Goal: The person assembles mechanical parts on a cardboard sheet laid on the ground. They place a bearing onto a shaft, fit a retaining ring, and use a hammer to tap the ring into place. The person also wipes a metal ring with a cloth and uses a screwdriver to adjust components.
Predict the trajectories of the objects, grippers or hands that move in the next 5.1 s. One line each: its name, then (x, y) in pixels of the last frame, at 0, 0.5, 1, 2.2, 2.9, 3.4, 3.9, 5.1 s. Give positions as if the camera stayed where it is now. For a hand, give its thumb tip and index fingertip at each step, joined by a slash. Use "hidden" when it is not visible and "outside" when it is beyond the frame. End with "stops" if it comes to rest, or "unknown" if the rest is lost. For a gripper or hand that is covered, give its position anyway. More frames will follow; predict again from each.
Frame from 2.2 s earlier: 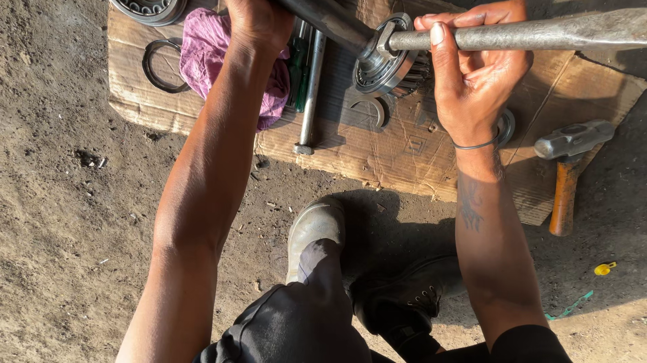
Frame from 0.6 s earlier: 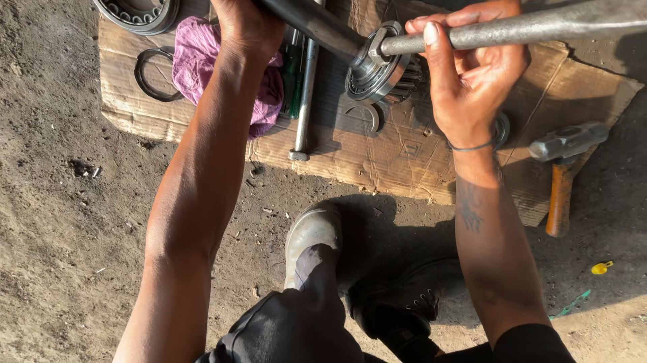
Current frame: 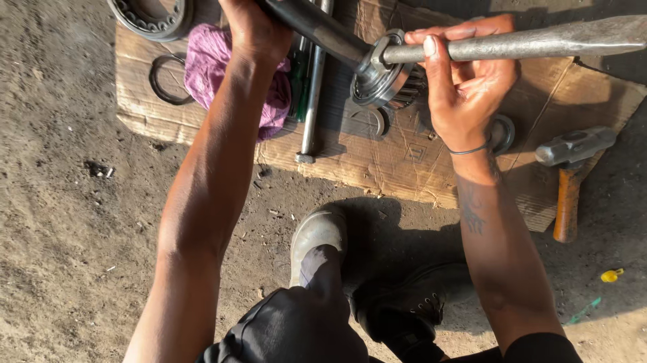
splined gear shaft with bearing: hidden (329, 38) (543, 54) (521, 79) (540, 76) (564, 79) (571, 99) (593, 99)
steel chisel with bolt head: (516, 44) (486, 102) (442, 147) hidden (554, 109) stops
small half-circle retaining clip: (375, 115) (375, 115) (375, 115) (375, 115) (413, 132) (444, 146) hidden hidden
right hand: (429, 37)/(454, 30) (455, 104)/(462, 115) (449, 125)/(457, 132) (433, 141)/(435, 138) (363, 115)/(369, 107) (442, 161)/(449, 159) (461, 131)/(458, 132) (463, 118)/(463, 119)

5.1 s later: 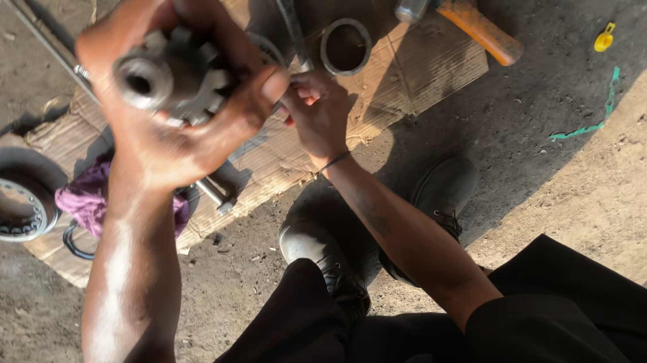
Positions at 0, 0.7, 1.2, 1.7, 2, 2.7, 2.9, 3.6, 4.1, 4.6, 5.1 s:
splined gear shaft with bearing: (182, 79) (229, 118) (235, 141) (256, 149) (265, 154) (257, 179) (259, 178) (264, 211) (236, 228) (254, 211) (253, 131)
left hand: (274, 75)/(242, 53) (288, 80)/(243, 64) (280, 81)/(239, 71) (275, 68)/(236, 58) (277, 67)/(240, 57) (280, 59)/(246, 50) (279, 67)/(245, 58) (284, 71)/(254, 60) (285, 80)/(255, 70) (271, 85)/(242, 76) (270, 74)/(239, 63)
right hand: (281, 86)/(284, 85) (298, 107)/(297, 86) (269, 125)/(293, 74) (273, 126)/(278, 73) (271, 120)/(275, 81) (275, 111)/(277, 84) (277, 111)/(277, 83) (284, 99)/(278, 73) (290, 87)/(275, 63) (284, 103)/(286, 76) (278, 97)/(274, 70)

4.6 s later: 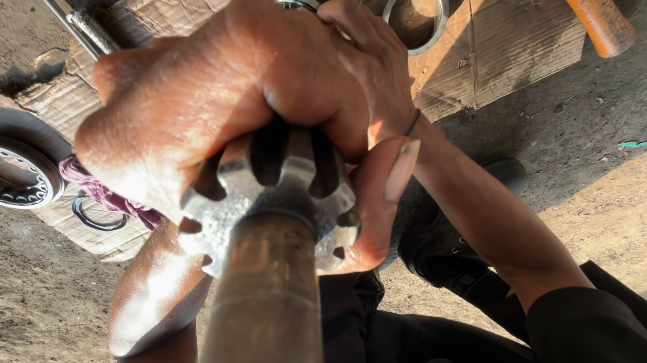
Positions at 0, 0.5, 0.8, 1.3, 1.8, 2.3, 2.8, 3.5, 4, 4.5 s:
splined gear shaft with bearing: (271, 212) (244, 157) (226, 165) (231, 169) hidden hidden hidden hidden hidden hidden
thin dark metal ring: (100, 211) (100, 211) (100, 211) (100, 211) (100, 211) (100, 211) (100, 211) (97, 223) (57, 309) outside
purple cloth rag: (106, 194) (106, 194) (106, 194) (106, 194) (106, 194) (106, 194) (106, 194) (106, 194) (117, 214) (82, 248)
left hand: (327, 104)/(281, 89) (328, 88)/(279, 71) (330, 114)/(282, 101) (343, 123)/(300, 112) (354, 87)/(297, 84) (355, 78)/(306, 72) (110, 173)/outside (64, 253)/(71, 258) outside outside
right hand: (314, 78)/(318, 38) (307, 69)/(303, 28) (301, 71)/(297, 21) (293, 87)/(295, 12) (315, 69)/(307, 24) (329, 57)/(321, 13) (317, 172)/(323, 171) (269, 230)/(253, 215) (160, 255)/(96, 247) (32, 354)/(11, 329)

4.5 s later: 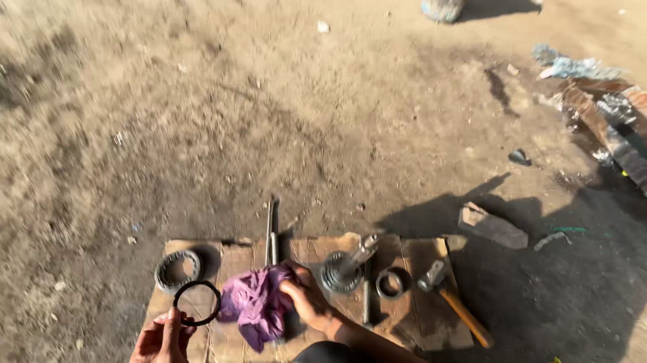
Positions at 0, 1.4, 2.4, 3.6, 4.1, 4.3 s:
thin dark metal ring: (197, 302) (343, 130) (311, 132) hidden hidden hidden
purple cloth rag: (258, 302) (432, 308) (435, 284) (443, 253) (397, 229) (406, 241)
left hand: (173, 310)/(174, 315) (297, 142)/(301, 141) (278, 141)/(279, 143) (236, 189)/(265, 169) (404, 237)/(408, 224) (410, 238)/(411, 230)
right hand: (280, 286)/(276, 280) (493, 272)/(476, 246) (473, 287)/(469, 262) (449, 257)/(447, 220) (387, 277)/(383, 239) (351, 286)/(345, 248)

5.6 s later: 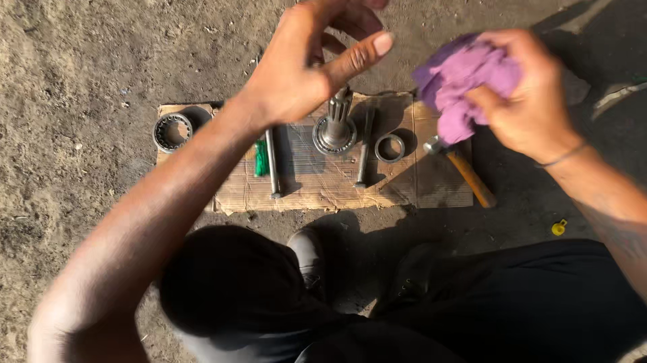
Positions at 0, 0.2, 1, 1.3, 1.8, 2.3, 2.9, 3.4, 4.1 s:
splined gear shaft with bearing: (339, 113) (339, 113) (377, 83) (368, 86) (350, 98) (347, 103) (351, 111) (354, 112) (349, 113)
purple cloth rag: (465, 83) (397, 120) (347, 159) (315, 164) (285, 159) (299, 156) stops
left hand: (385, 65)/(384, 18) (365, 116)/(363, 46) (374, 78)/(386, 66) (376, 82)/(386, 72) (364, 95)/(367, 59) (320, 128)/(331, 108) (335, 128)/(343, 106) (337, 128)/(339, 112) (334, 123)/(340, 107)
right hand: (467, 89)/(470, 54) (395, 113)/(386, 89) (334, 150)/(340, 134) (313, 154)/(309, 140) (292, 161)/(305, 131) (346, 143)/(367, 110) (346, 142)/(363, 116) (345, 140)/(362, 123) (344, 140)/(359, 114)

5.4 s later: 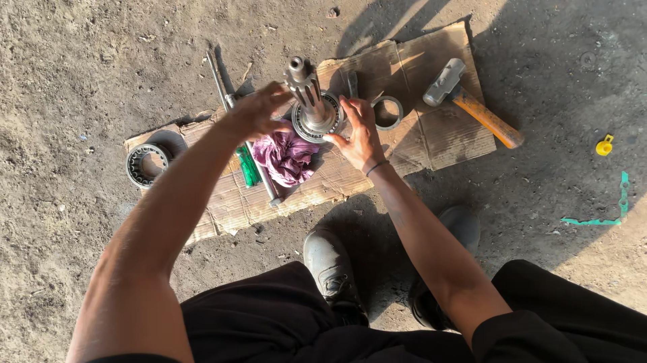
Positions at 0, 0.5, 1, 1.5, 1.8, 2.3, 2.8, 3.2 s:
left hand: (292, 130)/(297, 98) (212, 120)/(204, 91) (190, 116)/(172, 89) (226, 115)/(213, 97) (284, 130)/(278, 123) (296, 128)/(297, 118) (288, 121)/(291, 125) (287, 122)/(290, 125)
right hand: (326, 138)/(342, 95) (362, 122)/(363, 110) (270, 179)/(270, 165) (336, 126)/(337, 126) (333, 117)/(334, 121) stops

